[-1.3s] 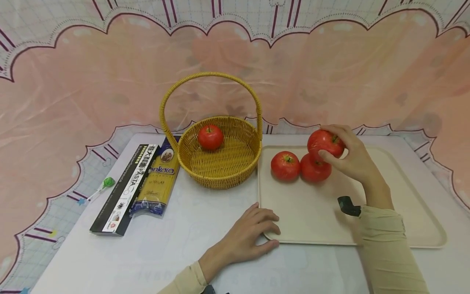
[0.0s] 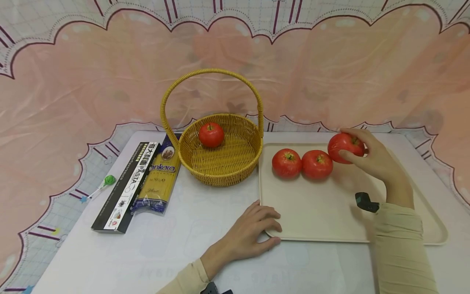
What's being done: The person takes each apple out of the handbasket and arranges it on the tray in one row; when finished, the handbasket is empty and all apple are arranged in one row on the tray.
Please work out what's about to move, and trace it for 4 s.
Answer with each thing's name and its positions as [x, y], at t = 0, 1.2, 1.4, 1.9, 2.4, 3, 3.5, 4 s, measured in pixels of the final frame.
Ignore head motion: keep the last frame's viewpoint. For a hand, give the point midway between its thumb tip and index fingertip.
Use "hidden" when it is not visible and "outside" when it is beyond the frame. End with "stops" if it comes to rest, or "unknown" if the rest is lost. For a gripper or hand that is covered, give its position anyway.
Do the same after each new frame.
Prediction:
red apple: [346, 148] [349, 158] [348, 160] stops
right hand: [335, 141] [337, 152] [336, 154] [335, 155] [332, 155] [332, 156] [332, 155] [331, 149]

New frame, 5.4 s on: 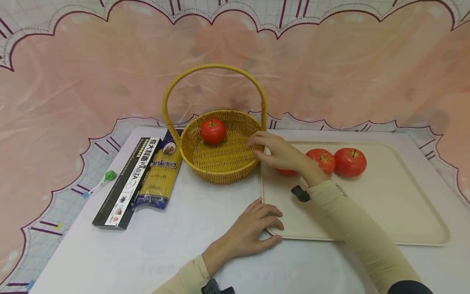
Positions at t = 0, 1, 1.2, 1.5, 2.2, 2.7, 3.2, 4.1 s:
red apple: [213, 131] [213, 131] [213, 131] [213, 131] [216, 131] [219, 134] [220, 136] [224, 141]
right hand: [245, 152] [221, 143] [217, 138] [213, 136] [211, 135] [210, 135] [208, 139] [210, 144]

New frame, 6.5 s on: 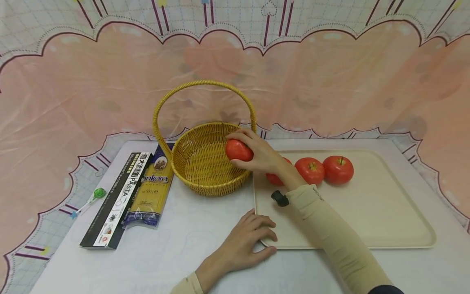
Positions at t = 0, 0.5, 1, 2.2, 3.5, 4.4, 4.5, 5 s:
red apple: [239, 150] [247, 153] [261, 156] [297, 156] [321, 153] [339, 151] [341, 151] [349, 151]
right hand: [225, 150] [232, 154] [245, 156] [281, 154] [306, 149] [325, 144] [327, 143] [336, 142]

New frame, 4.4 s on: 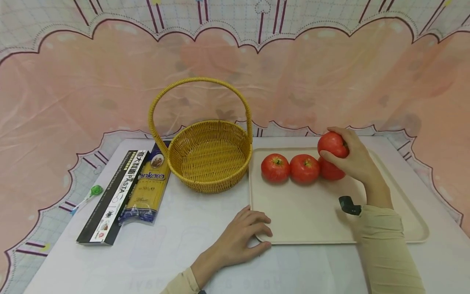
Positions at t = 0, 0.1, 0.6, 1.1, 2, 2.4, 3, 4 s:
red apple: [333, 147] [335, 147] [343, 147] [349, 148] [359, 149] [362, 153] [360, 158] [358, 163]
right hand: [319, 140] [322, 140] [330, 139] [337, 139] [348, 139] [350, 146] [346, 155] [343, 160]

